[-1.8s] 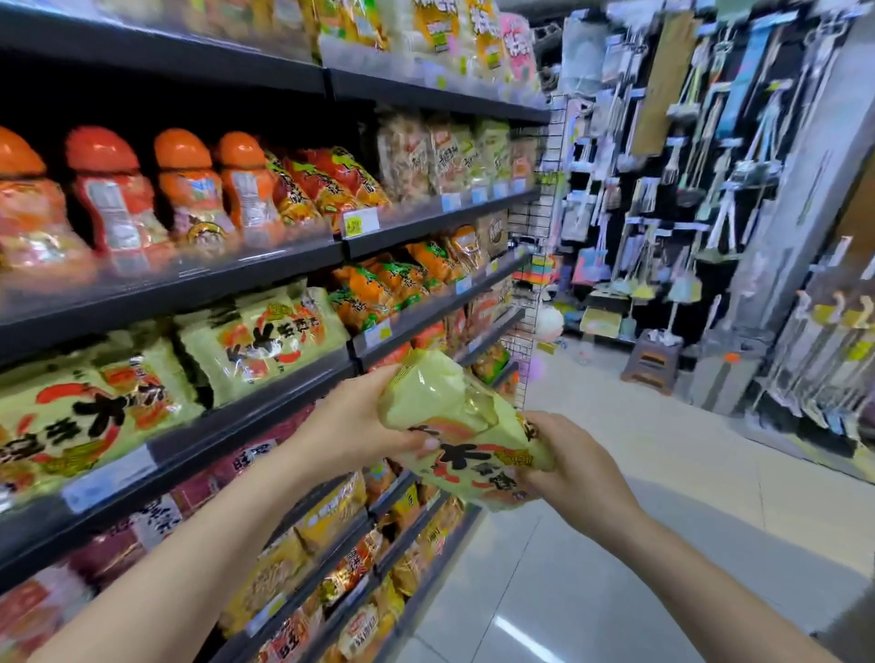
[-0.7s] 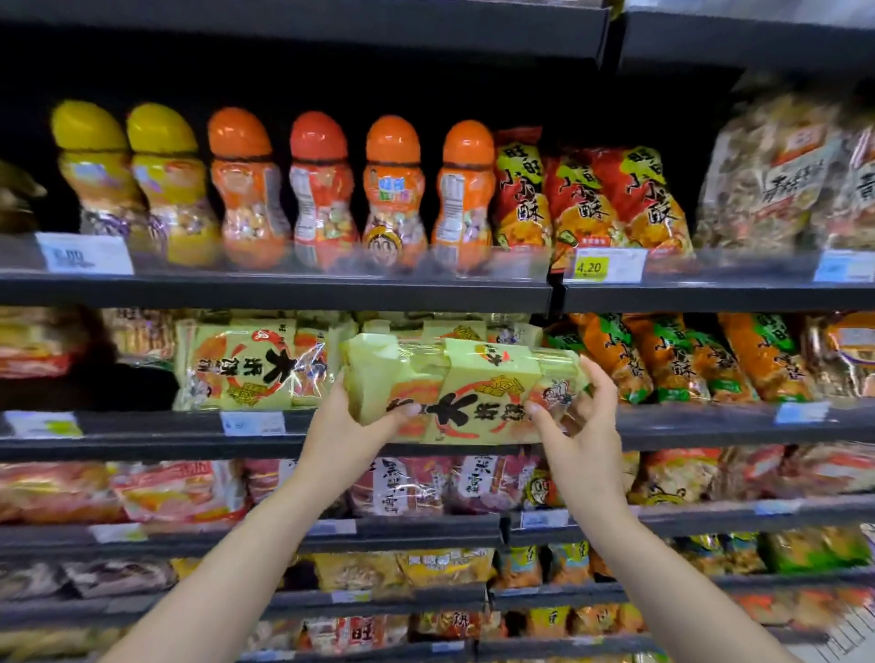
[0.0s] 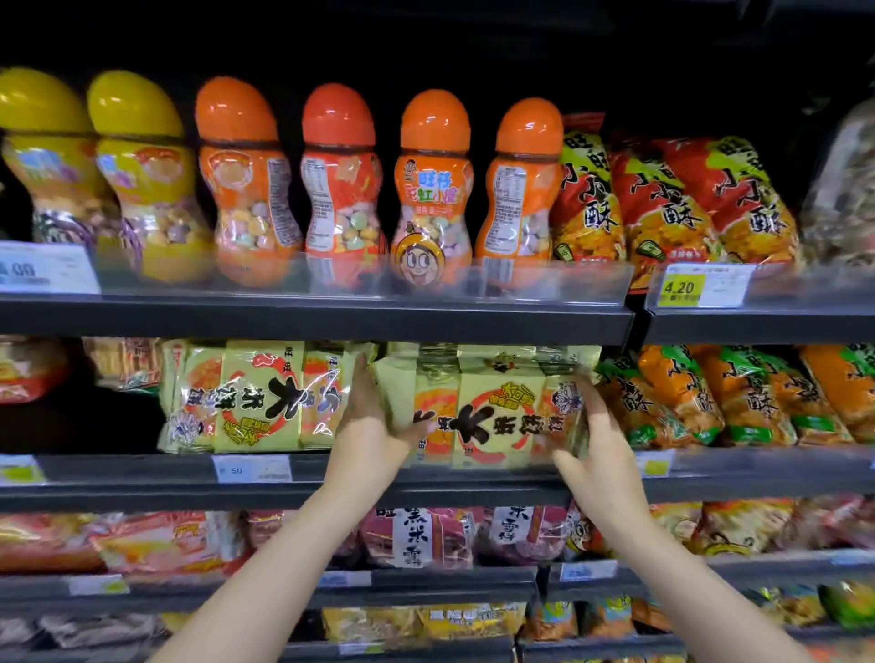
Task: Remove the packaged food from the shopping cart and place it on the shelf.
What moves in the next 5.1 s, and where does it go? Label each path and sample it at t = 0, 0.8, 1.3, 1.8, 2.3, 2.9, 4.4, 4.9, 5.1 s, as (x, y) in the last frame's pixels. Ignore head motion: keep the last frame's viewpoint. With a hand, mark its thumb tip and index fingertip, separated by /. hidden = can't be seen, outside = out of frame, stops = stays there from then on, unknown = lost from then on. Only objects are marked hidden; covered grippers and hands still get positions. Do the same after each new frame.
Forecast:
light green rice cracker pack: (479, 410) (528, 429) (528, 429) hidden hidden hidden hidden hidden hidden
left hand: (438, 424)/(363, 348) (418, 418)/(379, 381) outside unknown
right hand: (541, 435)/(579, 366) (579, 473)/(577, 414) outside/(302, 593) unknown

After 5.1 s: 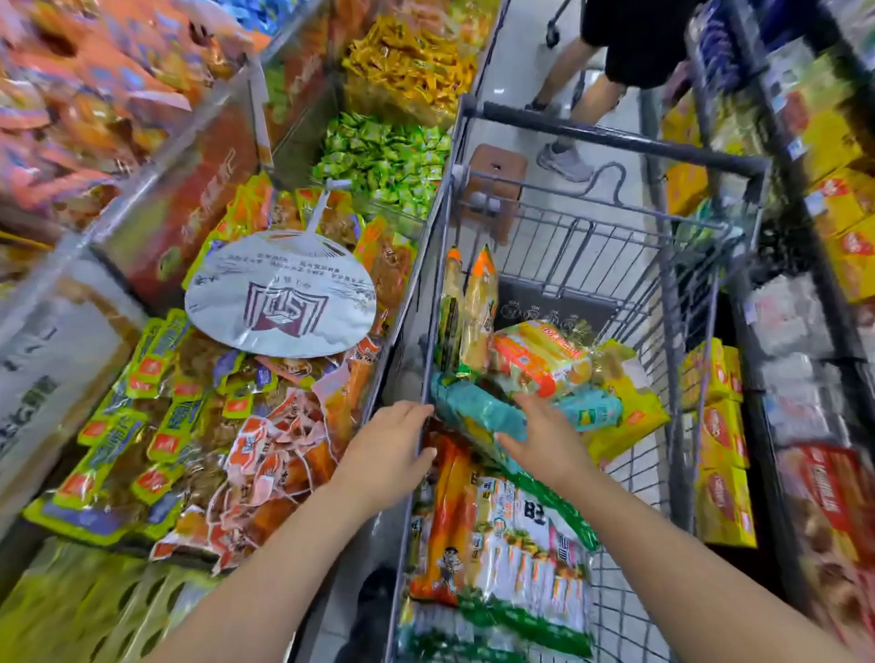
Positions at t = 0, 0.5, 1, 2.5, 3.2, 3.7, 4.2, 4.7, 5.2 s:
teal Swiss roll pack: (479, 416) (474, 412) (611, 472) hidden hidden hidden hidden hidden hidden
left hand: (438, 442)/(433, 393) (423, 455)/(421, 408) (555, 508)/(544, 434) unknown
right hand: (494, 430)/(515, 390) (490, 434)/(506, 403) (694, 540)/(701, 475) unknown

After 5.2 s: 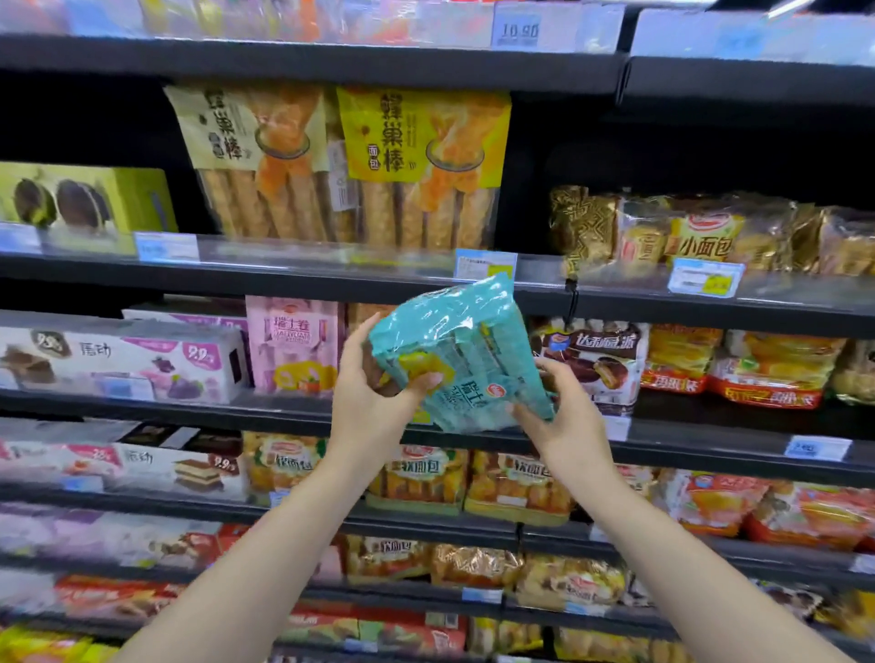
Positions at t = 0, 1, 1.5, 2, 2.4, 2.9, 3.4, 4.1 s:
teal Swiss roll pack: (462, 358) (475, 356) (475, 356) (463, 349) (426, 351) (348, 379) (347, 392) (399, 451)
left hand: (441, 378)/(394, 319) (449, 349)/(432, 360) (456, 347)/(441, 340) (435, 376)/(426, 340) (402, 358)/(372, 342) (378, 377)/(362, 356) (321, 355)/(330, 348) (414, 444)/(426, 370)
right hand: (505, 400)/(521, 364) (494, 362)/(510, 353) (494, 374)/(515, 344) (482, 386)/(491, 346) (443, 383)/(468, 338) (376, 431)/(368, 374) (381, 426)/(395, 373) (435, 454)/(425, 399)

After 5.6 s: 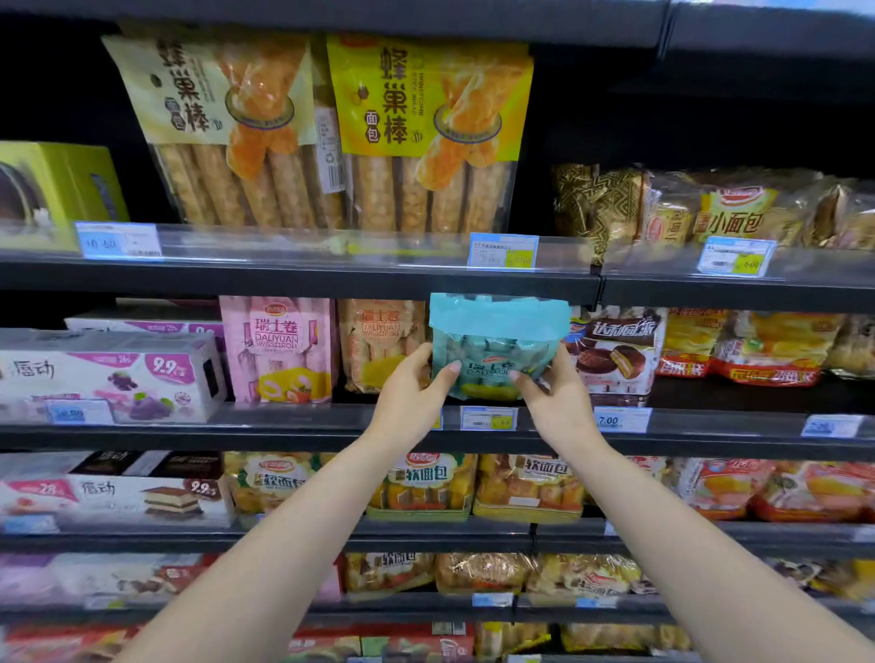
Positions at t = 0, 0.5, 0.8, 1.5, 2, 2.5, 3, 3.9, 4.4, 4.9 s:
left hand: (457, 361)/(451, 345) (465, 347)/(450, 341) (461, 344)/(440, 341) (473, 371)/(449, 323) (441, 382)/(424, 353) (371, 602)/(336, 549) unknown
right hand: (510, 371)/(522, 344) (512, 352)/(528, 346) (505, 359)/(529, 335) (488, 386)/(498, 354) (493, 396)/(496, 360) (441, 562)/(411, 496) outside unknown

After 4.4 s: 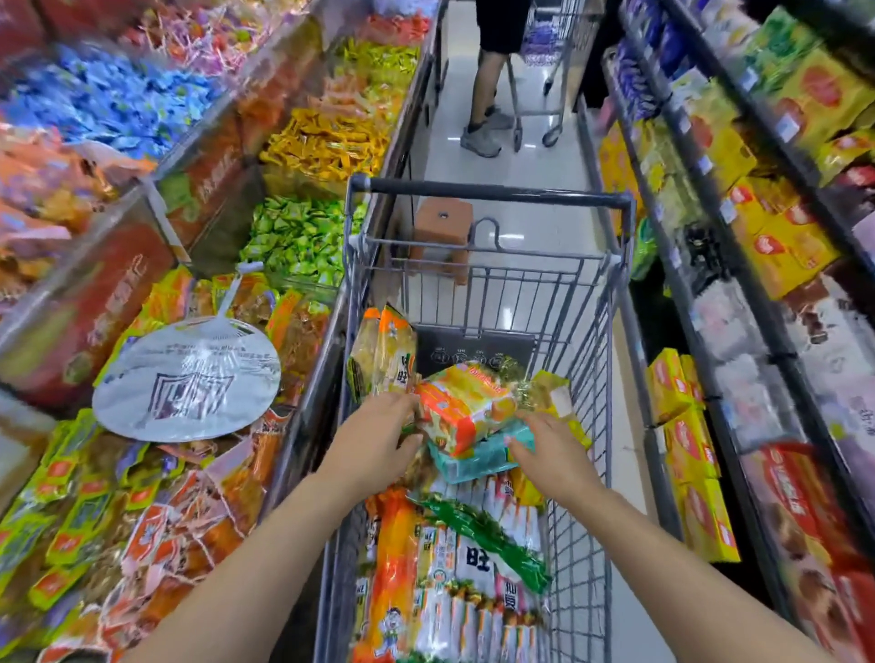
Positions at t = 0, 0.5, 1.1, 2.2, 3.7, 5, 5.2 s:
yellow and orange bag of pies: (465, 405) (465, 396) (487, 424) (503, 488) hidden hidden hidden
left hand: (424, 429)/(419, 389) (403, 426)/(406, 389) (406, 446)/(401, 423) (484, 511)/(454, 484) unknown
right hand: (509, 434)/(515, 403) (447, 427)/(456, 399) (514, 464)/(500, 438) (526, 522)/(542, 488) unknown

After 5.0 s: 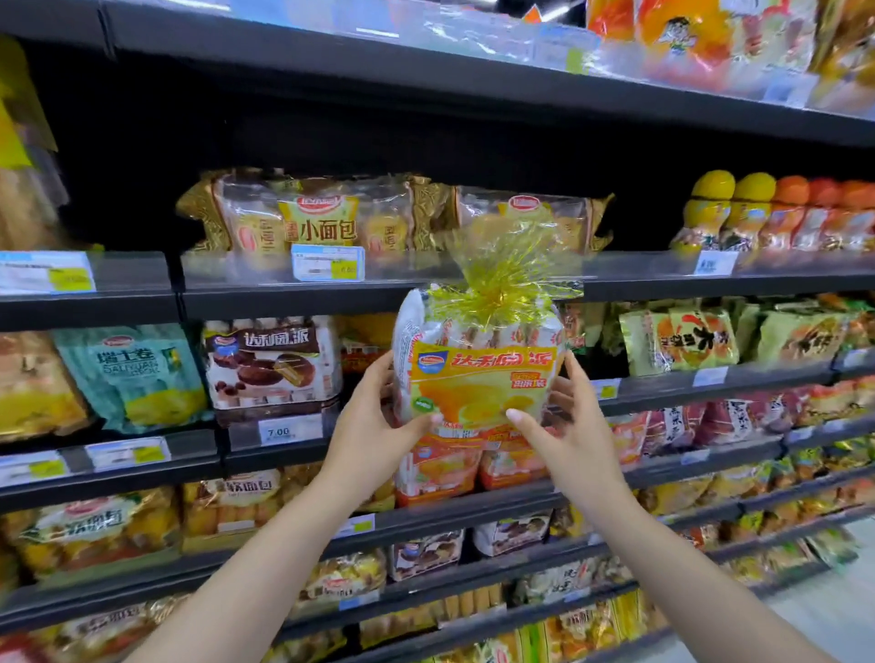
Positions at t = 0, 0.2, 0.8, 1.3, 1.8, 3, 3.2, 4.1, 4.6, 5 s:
yellow and orange bag of pies: (479, 372) (499, 350) (505, 347) (491, 347) (494, 347) hidden hidden hidden hidden hidden
left hand: (441, 413)/(405, 351) (464, 388)/(430, 336) (482, 382)/(456, 361) (472, 353)/(448, 343) (467, 351)/(431, 340) unknown
right hand: (509, 412)/(562, 345) (528, 384)/(565, 329) (542, 368)/(550, 341) (526, 346)/(529, 330) (530, 365)/(534, 338) unknown

